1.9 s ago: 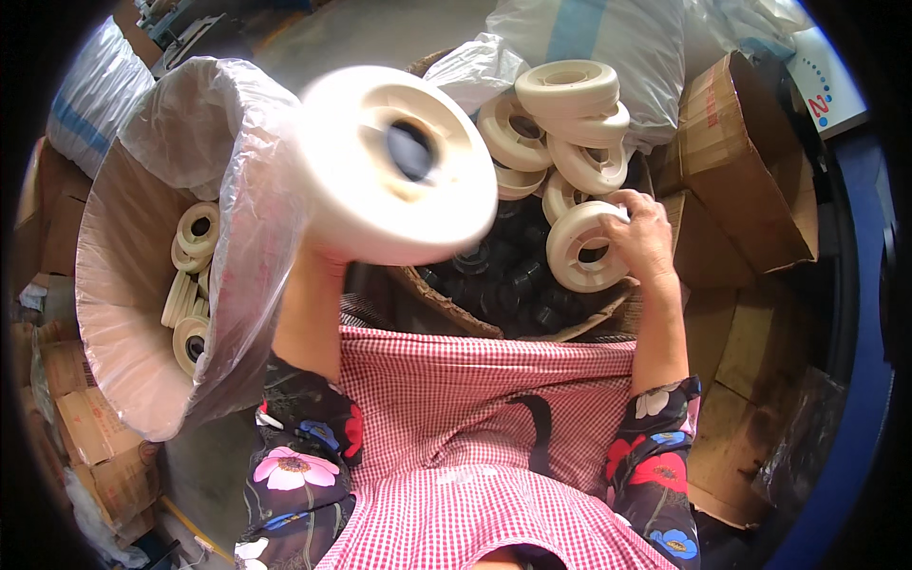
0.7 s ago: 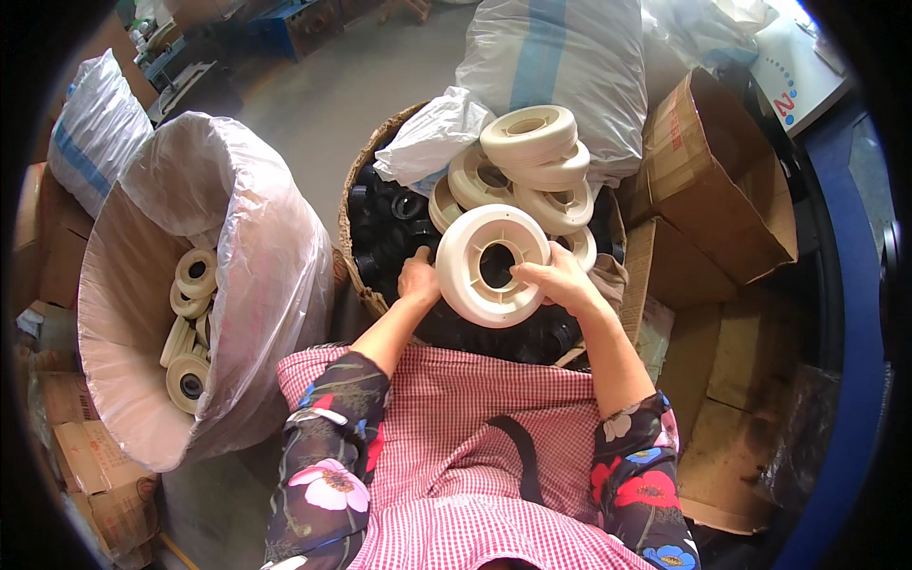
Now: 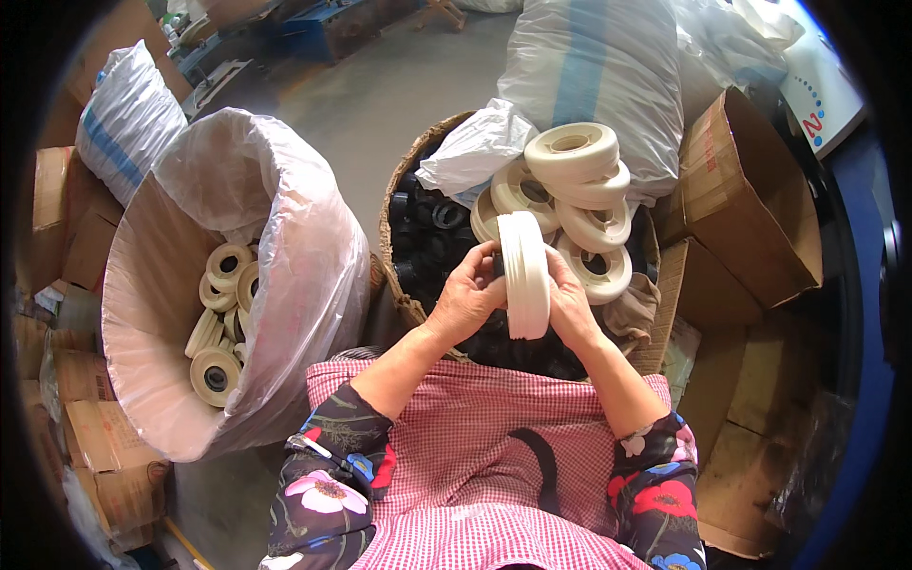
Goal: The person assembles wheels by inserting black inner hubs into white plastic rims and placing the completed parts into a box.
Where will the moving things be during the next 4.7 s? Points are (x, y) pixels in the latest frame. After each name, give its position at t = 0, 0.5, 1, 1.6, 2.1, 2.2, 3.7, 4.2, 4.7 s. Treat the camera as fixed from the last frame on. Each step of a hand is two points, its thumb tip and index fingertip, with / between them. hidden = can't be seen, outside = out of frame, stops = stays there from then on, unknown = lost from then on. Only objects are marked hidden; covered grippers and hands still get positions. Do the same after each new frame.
white plastic rim: (523, 274) (524, 289) (517, 287) (517, 288) (514, 278) (518, 276) (498, 296) (508, 292) (148, 265)
black threaded hub: (497, 264) (499, 278) (495, 277) (537, 291) hidden hidden (519, 301) (318, 298) (146, 293)
left hand: (513, 275)/(506, 246) (516, 279)/(513, 255) (518, 289)/(506, 261) (504, 267)/(527, 265) (499, 256)/(521, 251) (505, 261)/(519, 250) (484, 269)/(513, 276) (497, 260)/(508, 260) (354, 219)/(371, 234)
right hand: (532, 271)/(527, 245) (538, 266)/(531, 290) (526, 262)/(514, 259) (540, 294)/(535, 262) (544, 289)/(534, 267) (547, 278)/(534, 261) (534, 325)/(503, 304) (533, 279)/(517, 304) (555, 189)/(563, 169)

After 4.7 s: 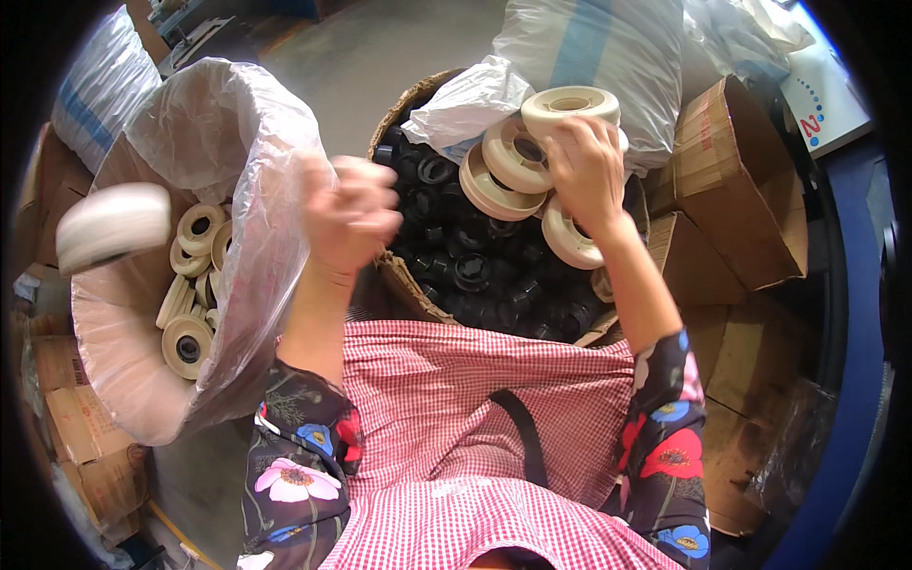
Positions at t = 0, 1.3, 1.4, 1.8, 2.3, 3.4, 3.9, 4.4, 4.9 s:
white plastic rim: (114, 227) hidden hidden hidden (186, 229) stops
white plastic rim: (570, 111) (513, 222) (518, 221) (583, 197) (515, 234) (423, 164) (185, 283) (185, 283) hidden
white plastic rim: (592, 148) (592, 148) (592, 148) (592, 148) (592, 148) (587, 145) (600, 170) (553, 204) (515, 224)
black threaded hub: (111, 259) hidden hidden hidden (182, 228) stops
black threaded hub: hidden hidden hidden (454, 207) (484, 228) (429, 148) (170, 285) hidden hidden
left hand: (342, 165)/(362, 181) (488, 273)/(487, 264) (493, 273)/(492, 264) (477, 224)/(471, 222) (508, 249)/(488, 197) (405, 170)/(420, 157) (466, 312)/(492, 298) (493, 232)/(484, 216) (499, 224)/(490, 190)
right hand: (556, 148)/(565, 129) (485, 257)/(498, 234) (490, 256)/(501, 233) (573, 221)/(568, 204) (538, 255)/(518, 226) (578, 173)/(590, 160) (586, 201)/(614, 168) (542, 234)/(561, 202) (536, 257)/(529, 209)

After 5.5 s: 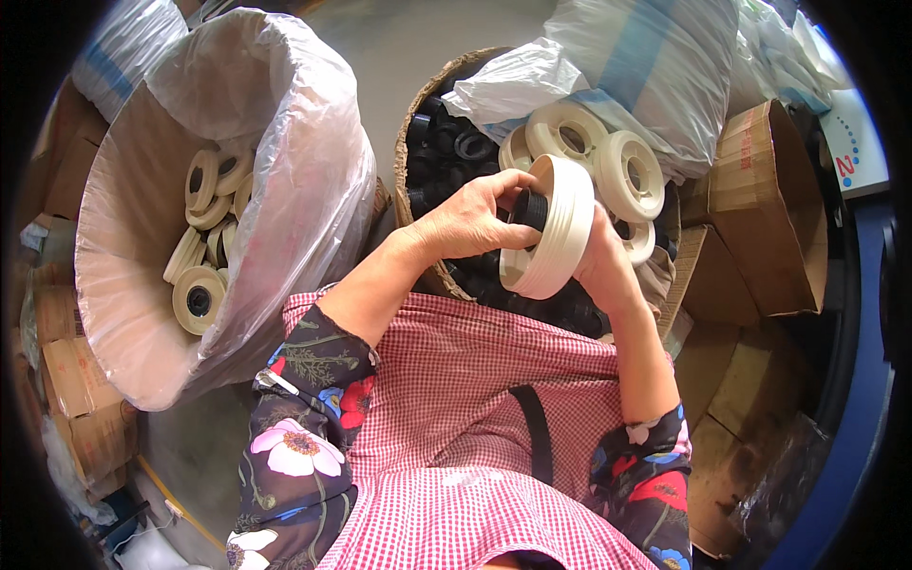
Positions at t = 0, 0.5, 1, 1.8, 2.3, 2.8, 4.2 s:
white plastic rim: (550, 227) (545, 226) (149, 133) (208, 188) stops
white plastic rim: (630, 175) (630, 175) (631, 174) (608, 197) (553, 209) (553, 209) (547, 202)
black threaded hub: (529, 211) (527, 208) (142, 120) (203, 186) stops
black threaded hub: hidden hidden hidden (521, 214) (531, 194) stops
left hand: (537, 238)/(543, 193) (533, 226)/(533, 180) (392, 120)/(403, 150) (526, 229)/(509, 212) (535, 214)/(526, 182) (550, 202)/(539, 180) (551, 227)/(528, 170)
right hand: (577, 221)/(560, 201) (560, 226)/(545, 231) (615, 202)/(643, 182) (600, 202)/(607, 193) (592, 216)/(560, 194) (578, 225)/(567, 181) (576, 206)/(557, 183)

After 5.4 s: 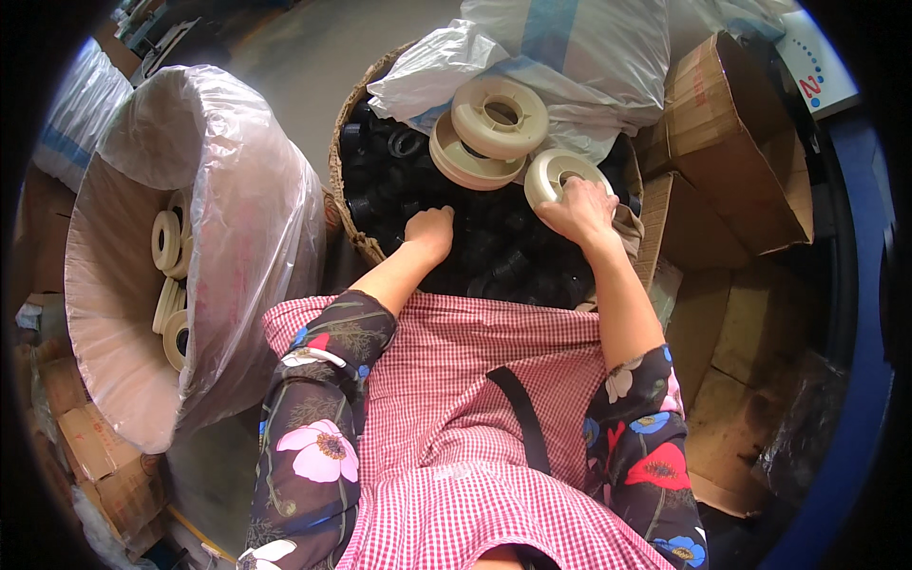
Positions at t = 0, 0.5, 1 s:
white plastic rim: (567, 187) (511, 196) (483, 193)
black threaded hub: hidden (477, 178) (458, 195)
left hand: (443, 231)/(443, 222) (486, 196)/(472, 177) (478, 184)/(483, 170)
right hand: (552, 206)/(567, 194) (547, 187)/(520, 181) (510, 230)/(500, 165)

